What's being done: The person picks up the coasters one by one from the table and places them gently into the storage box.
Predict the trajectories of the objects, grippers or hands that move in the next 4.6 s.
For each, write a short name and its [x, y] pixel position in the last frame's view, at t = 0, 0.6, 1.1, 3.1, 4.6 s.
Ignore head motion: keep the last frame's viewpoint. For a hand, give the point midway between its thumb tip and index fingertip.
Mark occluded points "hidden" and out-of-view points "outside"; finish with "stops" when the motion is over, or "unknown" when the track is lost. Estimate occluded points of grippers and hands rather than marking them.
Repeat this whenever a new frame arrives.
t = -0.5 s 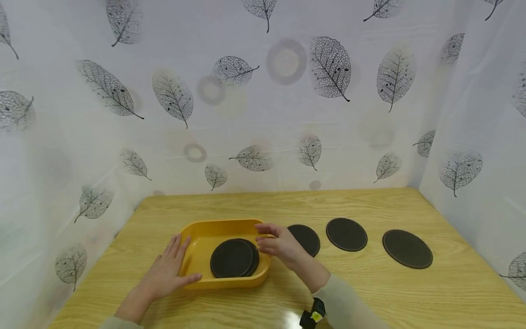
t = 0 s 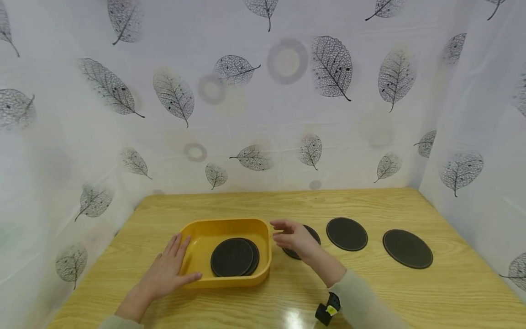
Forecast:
right hand: [272, 230] [298, 223] [300, 221] [296, 240] [306, 235]

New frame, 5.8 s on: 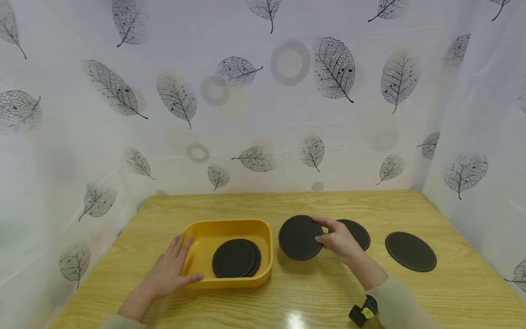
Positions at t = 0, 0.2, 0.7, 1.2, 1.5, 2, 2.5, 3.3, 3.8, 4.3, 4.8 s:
round black coaster: [301, 238] [298, 237] [280, 238] [260, 241] [252, 241] [245, 241] [242, 242] [233, 254] stops
right hand: [314, 228] [312, 228] [293, 228] [273, 231] [264, 231] [254, 230] [250, 231] [260, 229] [279, 220] [303, 217] [329, 212]

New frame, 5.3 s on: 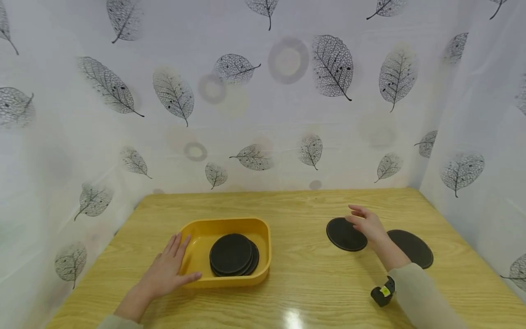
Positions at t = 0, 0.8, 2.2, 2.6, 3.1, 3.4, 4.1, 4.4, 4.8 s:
round black coaster: [347, 234] [347, 234] [346, 238] [344, 241] [339, 243] [337, 243] [327, 233] [317, 230] [294, 228]
right hand: [348, 210] [347, 218] [342, 232] [346, 233] [349, 234] [351, 234] [345, 228] [336, 226] [311, 224]

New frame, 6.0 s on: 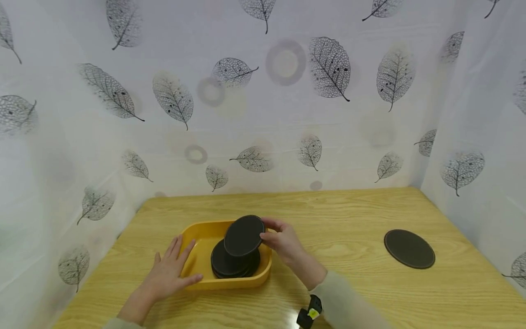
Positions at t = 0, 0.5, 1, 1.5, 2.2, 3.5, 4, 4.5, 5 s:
round black coaster: [245, 236] [244, 240] [240, 254] stops
right hand: [259, 228] [256, 230] [267, 227] [297, 227] [362, 222] [410, 233] [407, 242] stops

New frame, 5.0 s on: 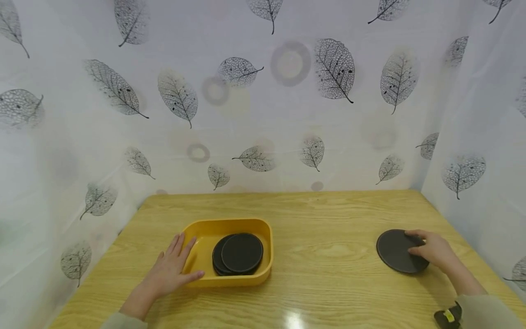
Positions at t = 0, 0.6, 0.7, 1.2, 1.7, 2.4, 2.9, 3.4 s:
round black coaster: [403, 251] [372, 244] [362, 243] [313, 236] [272, 234] [244, 238] [241, 240] [237, 244]
right hand: [407, 242] [381, 234] [371, 231] [324, 225] [284, 224] [254, 231] stops

